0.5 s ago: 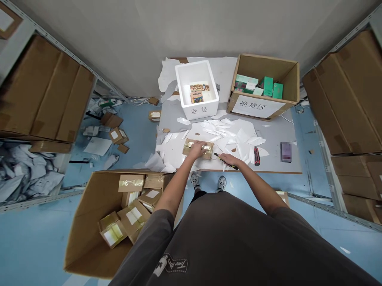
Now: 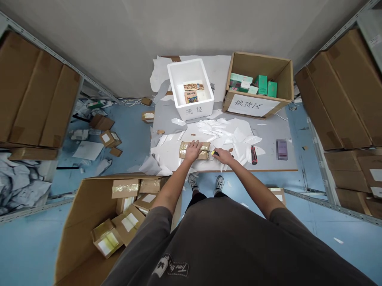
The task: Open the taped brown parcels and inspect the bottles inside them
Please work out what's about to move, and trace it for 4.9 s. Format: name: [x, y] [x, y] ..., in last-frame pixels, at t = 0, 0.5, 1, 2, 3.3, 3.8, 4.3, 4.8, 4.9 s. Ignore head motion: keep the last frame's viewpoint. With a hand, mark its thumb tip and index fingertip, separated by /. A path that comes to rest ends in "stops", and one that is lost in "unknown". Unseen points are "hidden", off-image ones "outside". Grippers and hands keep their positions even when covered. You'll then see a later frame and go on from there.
yellow and black utility knife: [219, 156] [220, 154] [221, 155] [217, 160] [211, 159] [209, 157] [209, 153] [200, 146] [199, 144]
left hand: [201, 152]/[202, 143] [201, 153]/[202, 145] [201, 154]/[201, 146] [202, 152]/[201, 144] [191, 161]/[191, 157] [195, 159]/[195, 158] [197, 157]/[189, 140] [202, 153]/[190, 141] [202, 152]/[190, 141]
right hand: [213, 155]/[214, 153] [212, 154]/[214, 153] [212, 154]/[214, 152] [213, 155]/[217, 154] [203, 158]/[207, 156] [203, 152]/[203, 150] [201, 148]/[203, 148] [193, 142]/[196, 142] [192, 142]/[195, 142]

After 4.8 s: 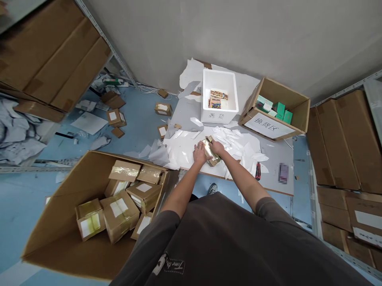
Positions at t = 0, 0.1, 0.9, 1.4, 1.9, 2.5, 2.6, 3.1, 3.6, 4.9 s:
yellow and black utility knife: [214, 149] [213, 147] [214, 151] [224, 163] [228, 163] [226, 157] [228, 161] [225, 160] [231, 170] [226, 164]
left hand: [214, 155]/[204, 142] [214, 155]/[205, 142] [213, 156]/[204, 142] [212, 155]/[203, 142] [210, 163]/[216, 157] [214, 164]/[215, 155] [213, 164]/[215, 155] [212, 165]/[214, 151] [214, 163]/[216, 151] [212, 157]/[213, 149]
right hand: [209, 143]/[211, 144] [207, 144]/[209, 144] [211, 159]/[211, 153] [219, 167]/[221, 164] [222, 157]/[226, 160] [223, 150]/[224, 154] [223, 154]/[224, 158] [220, 160]/[222, 160] [224, 164]/[227, 168] [221, 161]/[222, 160]

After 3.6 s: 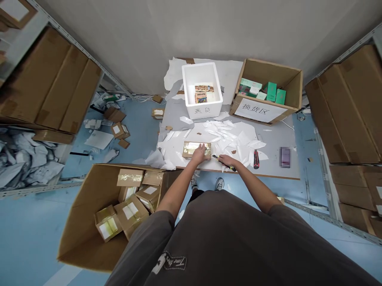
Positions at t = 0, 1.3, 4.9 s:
right hand: [216, 158]/[220, 161] [213, 155]/[215, 154] unknown

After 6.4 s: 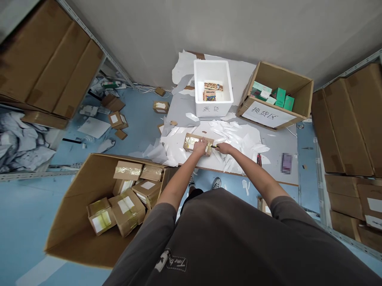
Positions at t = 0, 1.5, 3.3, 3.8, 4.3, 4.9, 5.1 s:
yellow and black utility knife: [219, 149] [220, 152] [235, 157] stops
left hand: [205, 155]/[207, 142] [206, 147]/[207, 139] [205, 145]/[205, 141] [204, 145]/[203, 140] [188, 144]/[187, 137] [190, 147]/[191, 141] [196, 150]/[195, 147]
right hand: [214, 149]/[217, 150] [216, 152]/[217, 150] [238, 150]/[233, 154] unknown

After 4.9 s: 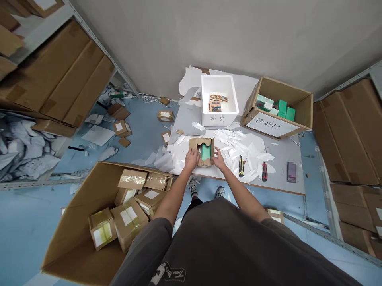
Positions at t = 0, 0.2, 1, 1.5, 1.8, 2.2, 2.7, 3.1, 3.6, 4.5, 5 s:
small taped brown parcel: [202, 152] [205, 152] [205, 154] [207, 153] [207, 152] [203, 151] [200, 143] stops
green product box: [205, 152] [206, 151] [207, 153] [208, 153] [208, 153] [207, 148] [219, 149] [228, 150] [232, 157] [225, 156] [225, 156]
left hand: [198, 156]/[198, 149] [204, 158]/[202, 156] [208, 167]/[200, 150] [209, 168]/[201, 150] [209, 168]/[201, 150] [211, 165]/[200, 149] [208, 158]/[207, 139] [224, 163]/[221, 151] [236, 169]/[230, 158] [224, 154]/[226, 149] [225, 148]/[225, 140]
right hand: [212, 158]/[215, 147] [215, 158]/[219, 152] [203, 158]/[206, 153] [202, 157]/[208, 154] [202, 161]/[210, 154] [205, 154]/[213, 148] [227, 160]/[224, 141] [239, 155]/[244, 135] [236, 158]/[238, 146] [223, 159]/[223, 150] unknown

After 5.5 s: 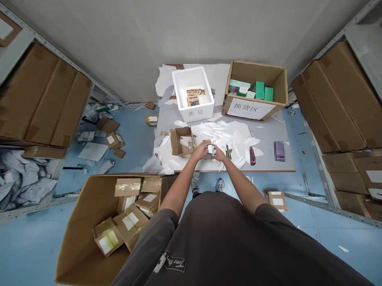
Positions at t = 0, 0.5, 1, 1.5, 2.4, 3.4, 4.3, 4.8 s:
green product box: [209, 150] [208, 148] [208, 151] [209, 152] [207, 152] [205, 163] stops
pale cream bottle: hidden hidden [207, 151] [209, 150] [208, 142] [206, 128] [209, 130] [206, 131]
left hand: [207, 149]/[212, 144] [209, 153]/[208, 145] [210, 157]/[206, 146] [210, 157]/[207, 146] [212, 158]/[202, 141] [210, 149]/[198, 126] [214, 152]/[201, 126] [212, 152]/[198, 126]
right hand: [208, 157]/[208, 145] [212, 151]/[211, 144] [213, 150]/[214, 148] [210, 155]/[211, 150] [213, 140]/[218, 134] [209, 147]/[207, 122] [206, 146]/[213, 118] [205, 149]/[212, 119]

